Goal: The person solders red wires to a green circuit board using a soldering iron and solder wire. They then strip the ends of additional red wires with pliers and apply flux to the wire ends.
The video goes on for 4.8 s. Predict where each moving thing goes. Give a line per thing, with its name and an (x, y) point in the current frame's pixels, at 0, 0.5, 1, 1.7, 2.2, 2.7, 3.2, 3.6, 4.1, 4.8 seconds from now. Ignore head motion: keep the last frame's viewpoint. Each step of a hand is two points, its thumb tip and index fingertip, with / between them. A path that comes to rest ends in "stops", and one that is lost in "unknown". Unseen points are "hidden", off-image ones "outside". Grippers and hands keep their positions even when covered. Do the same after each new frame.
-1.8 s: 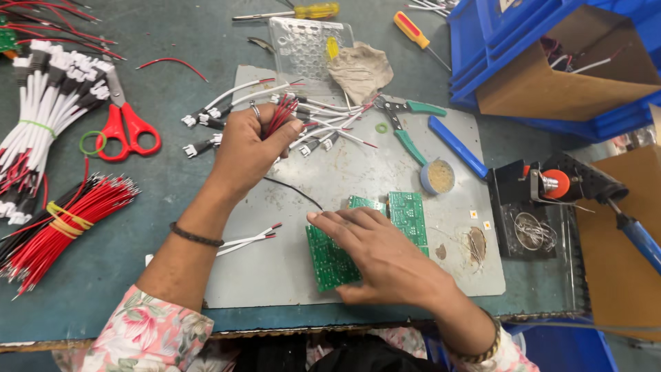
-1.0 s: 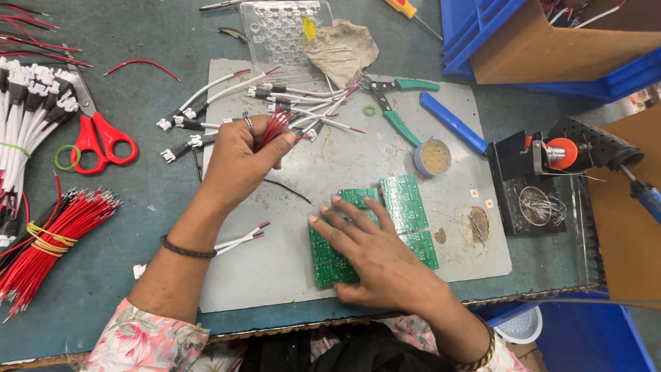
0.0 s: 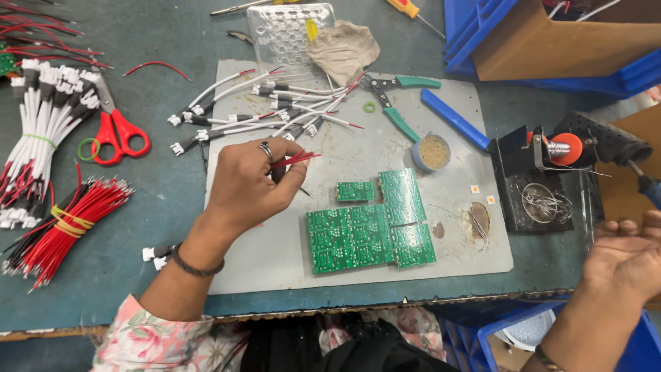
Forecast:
blue soldering iron: (650, 188) (561, 206) (498, 219) (407, 203) (393, 204) (394, 205) (390, 204) (424, 204) (614, 263) (618, 278)
small bunch of red wires: (291, 161) (262, 210) (267, 214) (271, 216) (269, 215) (271, 215) (270, 215) (273, 214) (265, 216) (263, 210)
left hand: (303, 166)/(299, 159) (275, 215)/(267, 209) (274, 222)/(269, 217) (273, 224)/(265, 222) (272, 223)/(265, 221) (274, 225)/(266, 222) (273, 225)/(267, 222) (275, 224)/(265, 224) (274, 224)/(269, 214) (276, 216)/(270, 205)

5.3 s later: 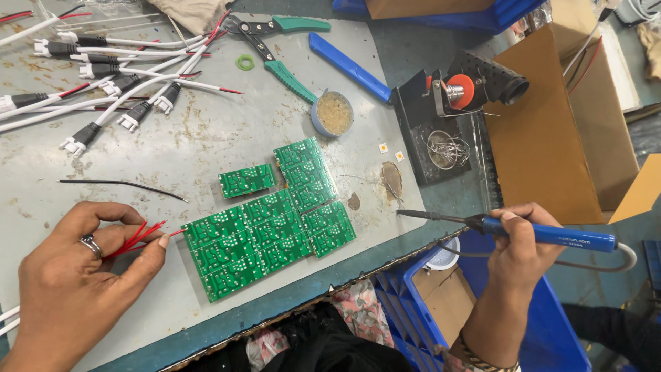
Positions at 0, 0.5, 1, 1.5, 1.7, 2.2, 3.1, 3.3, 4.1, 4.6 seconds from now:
blue soldering iron: (506, 227) (508, 226) (505, 223) (506, 225) (506, 226) (458, 205) (318, 204) (320, 205) (336, 193) (359, 188)
small bunch of red wires: (134, 241) (135, 244) (131, 243) (133, 243) (132, 243) (145, 238) stops
left hand: (159, 244)/(145, 231) (159, 245)/(145, 230) (156, 246)/(142, 231) (155, 247)/(141, 232) (156, 246)/(141, 230) (164, 246)/(155, 232) (156, 252)/(140, 249) (155, 252)/(138, 250) (155, 252)/(137, 252) (157, 253)/(137, 246)
right hand: (512, 217)/(503, 219) (515, 215)/(506, 219) (509, 214)/(500, 213) (514, 218)/(503, 217) (513, 218)/(503, 218) (490, 201)/(476, 203) (307, 195)/(305, 193) (310, 196)/(307, 189) (349, 186)/(340, 188) (386, 184)/(377, 194)

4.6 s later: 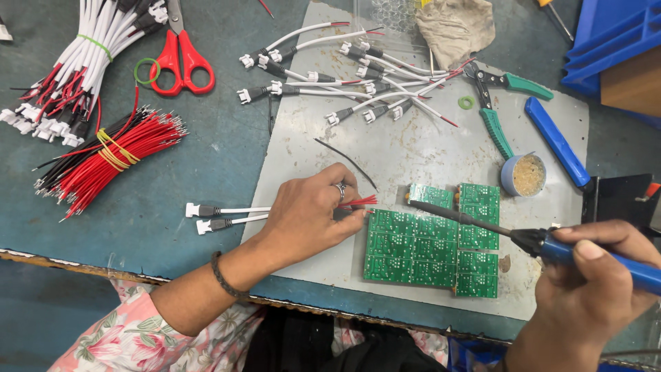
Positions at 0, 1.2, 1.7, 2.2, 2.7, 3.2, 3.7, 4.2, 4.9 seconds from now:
blue soldering iron: (553, 247) (554, 282) (526, 283) (516, 277) (513, 276) (513, 283) (607, 296) outside outside
small bunch of red wires: (358, 203) (355, 233) (358, 226) (358, 226) (360, 226) (359, 227) (357, 224) (339, 217) (344, 218)
left hand: (362, 216)/(347, 204) (358, 238)/(361, 229) (358, 238)/(353, 227) (358, 239)/(354, 227) (357, 239)/(354, 229) (356, 240)/(351, 230) (355, 237)/(359, 223) (349, 227)/(348, 213) (349, 229)/(349, 213)
right hand: (593, 257)/(572, 262) (592, 283)/(576, 292) (532, 277)/(517, 267) (511, 266)/(498, 259) (506, 267)/(497, 256) (512, 276)/(503, 266) (633, 302)/(613, 291) outside outside

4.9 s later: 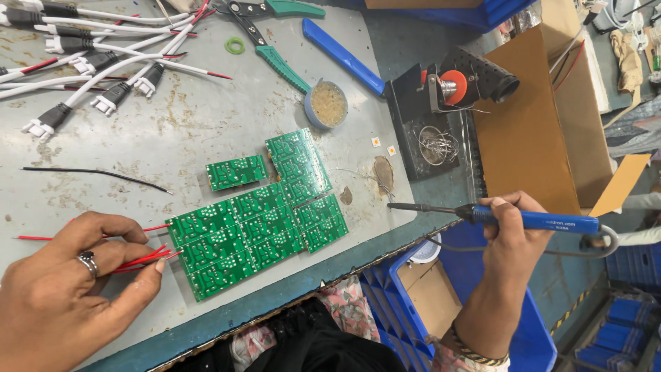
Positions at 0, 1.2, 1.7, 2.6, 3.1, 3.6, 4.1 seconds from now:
blue soldering iron: (494, 216) (337, 234) (324, 232) (341, 229) (352, 232) (385, 233) (369, 247)
small bunch of red wires: (143, 259) (168, 259) (164, 260) (165, 260) (151, 262) (141, 284) (158, 306)
left hand: (157, 268)/(147, 251) (168, 276)/(162, 262) (164, 277)/(160, 259) (165, 277)/(161, 259) (157, 281)/(158, 259) (131, 301)/(131, 282) (161, 319)/(162, 304)
right hand: (501, 202)/(489, 207) (334, 222)/(331, 220) (323, 220)/(322, 218) (356, 213)/(361, 213) (365, 217)/(364, 211) (403, 223)/(406, 228) (385, 238)/(383, 243)

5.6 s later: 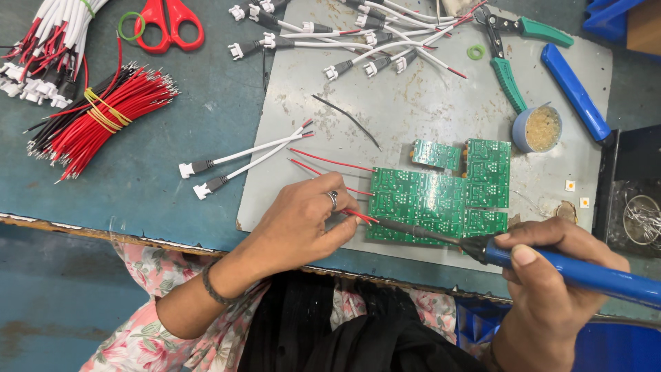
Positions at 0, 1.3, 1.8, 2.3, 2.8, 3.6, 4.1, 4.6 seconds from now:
blue soldering iron: (522, 258) (541, 267) outside outside outside outside outside outside
small bunch of red wires: (357, 215) (359, 215) (350, 211) (332, 207) (329, 208) (335, 209) (345, 206) (342, 200)
left hand: (352, 224)/(350, 214) (354, 223)/(349, 213) (353, 219)/(353, 207) (335, 211)/(336, 202) (334, 213)/(335, 205) (338, 217)/(340, 203) (347, 217)/(350, 206) (341, 211)/(341, 198)
right hand: (524, 252)/(511, 242) (566, 263)/(562, 259) outside outside outside outside outside unknown

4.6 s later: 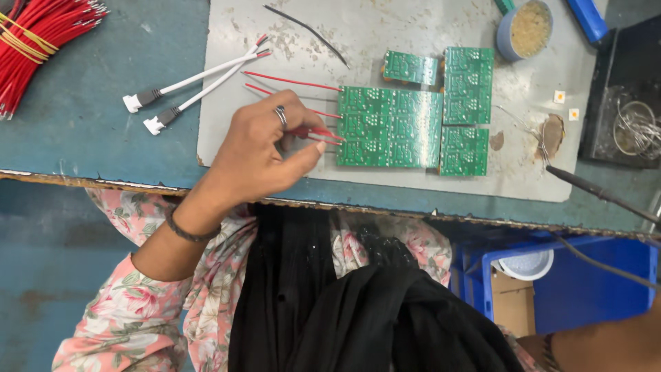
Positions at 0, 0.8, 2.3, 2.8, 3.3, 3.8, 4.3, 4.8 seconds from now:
blue soldering iron: outside (590, 165) (550, 77) (549, 75) (549, 70) (553, 68) (551, 77) (600, 61)
small bunch of red wires: (318, 133) (314, 123) (374, 12) (376, 15) (374, 17) (374, 18) (373, 19) (369, 23)
left hand: (317, 144)/(317, 131) (308, 129)/(307, 114) (382, 23)/(378, 25) (380, 29)/(376, 25) (378, 28)/(375, 27) (377, 31)/(375, 28) (377, 31)/(372, 28) (371, 38)/(362, 36)

